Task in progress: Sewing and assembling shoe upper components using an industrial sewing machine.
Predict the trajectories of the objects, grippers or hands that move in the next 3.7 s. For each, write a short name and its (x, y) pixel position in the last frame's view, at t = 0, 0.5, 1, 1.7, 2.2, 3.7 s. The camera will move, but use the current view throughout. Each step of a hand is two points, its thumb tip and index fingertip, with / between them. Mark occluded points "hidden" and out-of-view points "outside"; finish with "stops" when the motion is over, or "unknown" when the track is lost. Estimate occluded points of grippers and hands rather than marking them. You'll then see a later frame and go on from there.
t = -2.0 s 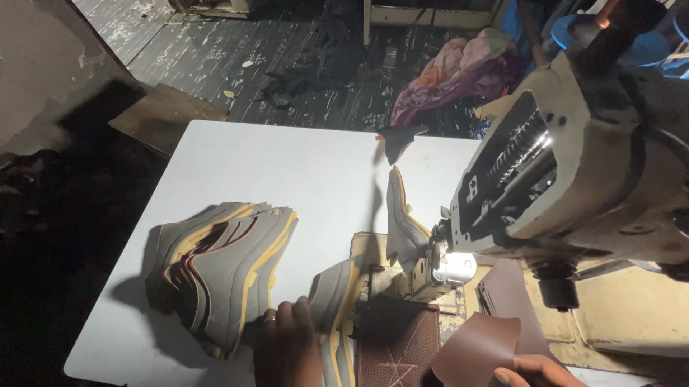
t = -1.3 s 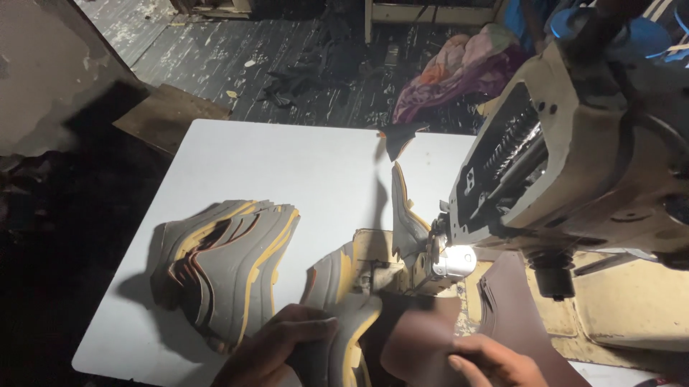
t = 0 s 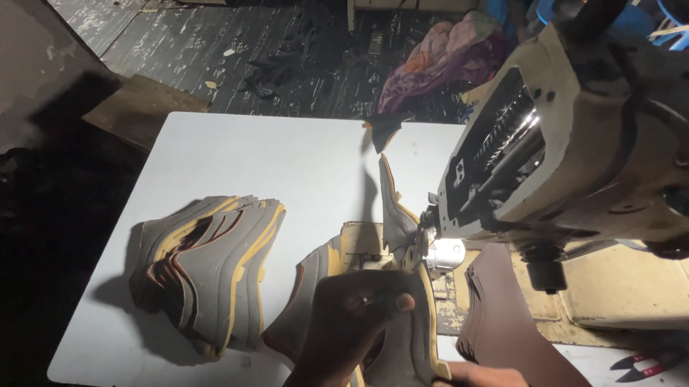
grey shoe panel with yellow trim: (405, 335) (404, 315) (403, 295) (401, 227) (409, 187) (414, 180)
left hand: (407, 302)/(402, 284) (406, 274)/(408, 258) (399, 255)/(399, 232) (375, 269)/(372, 272) (406, 259)/(411, 245) (337, 303)/(350, 309)

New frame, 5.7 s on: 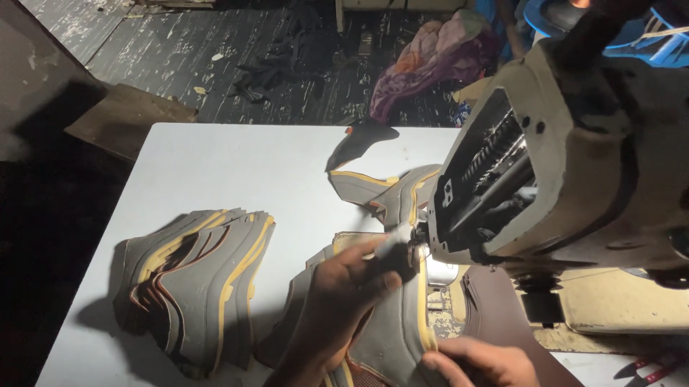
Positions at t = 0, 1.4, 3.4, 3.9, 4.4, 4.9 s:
grey shoe panel with yellow trim: (393, 320) (375, 191) (377, 167) stops
grey shoe panel with yellow trim: hidden hidden (398, 359) (403, 352) (393, 334) (401, 280)
left hand: (394, 277)/(390, 247) (397, 252)/(396, 241) (386, 328)/(383, 305) (408, 302)/(405, 295) (397, 262)/(392, 238) (383, 308)/(383, 289)

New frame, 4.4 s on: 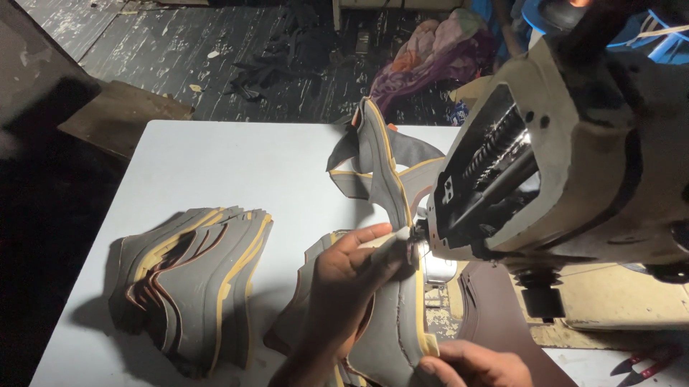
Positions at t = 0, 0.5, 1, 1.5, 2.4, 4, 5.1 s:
grey shoe panel with yellow trim: (392, 325) (399, 272) (388, 230) (381, 216) (400, 232) (400, 232) hidden
grey shoe panel with yellow trim: hidden hidden hidden hidden (326, 319) (387, 322) (383, 219)
left hand: (396, 252)/(391, 229) (382, 298)/(381, 280) (384, 302)/(371, 300) (386, 236)/(389, 223) (322, 307)/(319, 304) (390, 262)/(391, 238) (387, 293)/(386, 278)
right hand: (430, 363)/(432, 350) (431, 301)/(426, 291) (420, 327)/(416, 323) (444, 315)/(443, 310) (473, 354)/(473, 339) unknown

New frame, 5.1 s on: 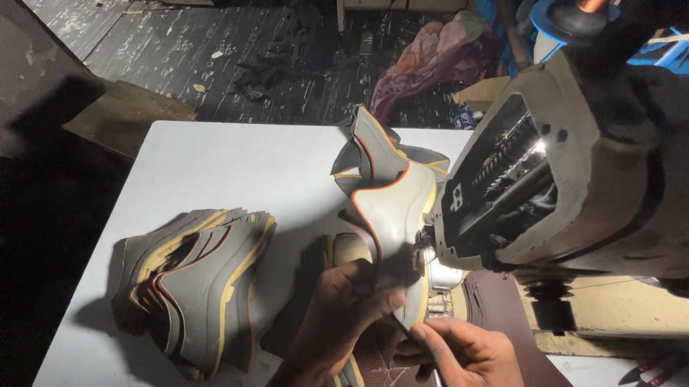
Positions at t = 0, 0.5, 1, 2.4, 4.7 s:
grey shoe panel with yellow trim: (393, 223) (376, 199) (378, 223) stops
grey shoe panel with yellow trim: hidden hidden (304, 321) (328, 343) (406, 328)
brown lining piece: hidden hidden (518, 343) (421, 361) hidden
left hand: (399, 298)/(398, 282) (394, 237)/(398, 222) (301, 340)/(278, 304) (311, 317)/(318, 324) (405, 268)/(403, 261)
right hand: (424, 334)/(416, 330) (476, 330)/(482, 322) (547, 347)/(556, 338) (453, 366)/(448, 346) unknown

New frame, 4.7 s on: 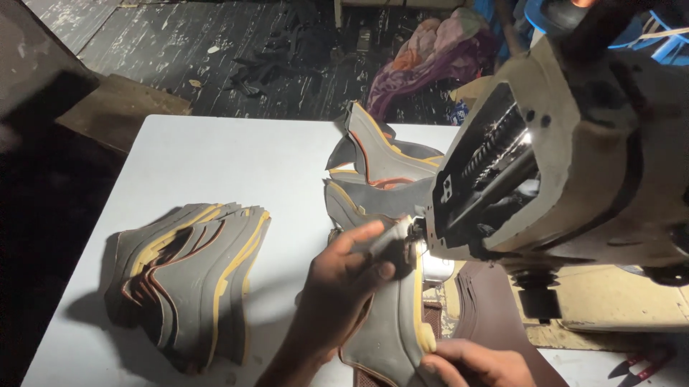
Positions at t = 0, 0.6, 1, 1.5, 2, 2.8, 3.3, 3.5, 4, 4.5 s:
grey shoe panel with yellow trim: (390, 320) (394, 258) (390, 225) (385, 218) (379, 215) stops
grey shoe panel with yellow trim: hidden (363, 341) (363, 341) (363, 341) (335, 314) (393, 342) (399, 352) (396, 345) (393, 299) (394, 241)
left hand: (390, 262)/(389, 255) (383, 279)/(379, 254) (395, 295)/(397, 272) (389, 238)/(394, 231) (339, 304)/(310, 263) (386, 324)/(392, 318) (405, 319)/(401, 294) (404, 301)/(402, 282) (389, 294)/(387, 256) (380, 274)/(377, 246)

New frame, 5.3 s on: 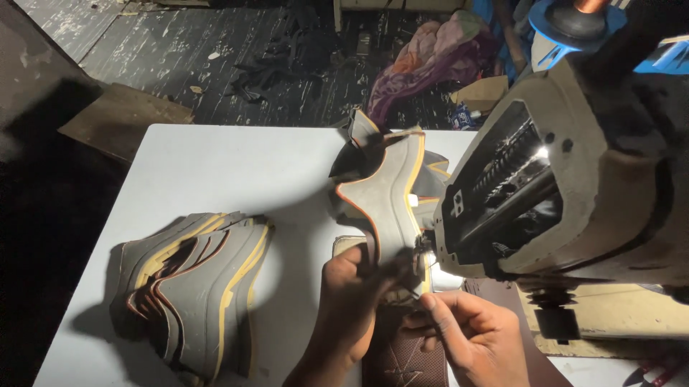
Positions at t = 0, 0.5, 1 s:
grey shoe panel with yellow trim: (388, 202) (407, 209) (407, 209)
left hand: (402, 267)/(406, 251) (273, 264)/(247, 242) (245, 279)/(200, 268)
right hand: (431, 305)/(419, 304) (467, 369)/(460, 359) (357, 378)/(343, 344)

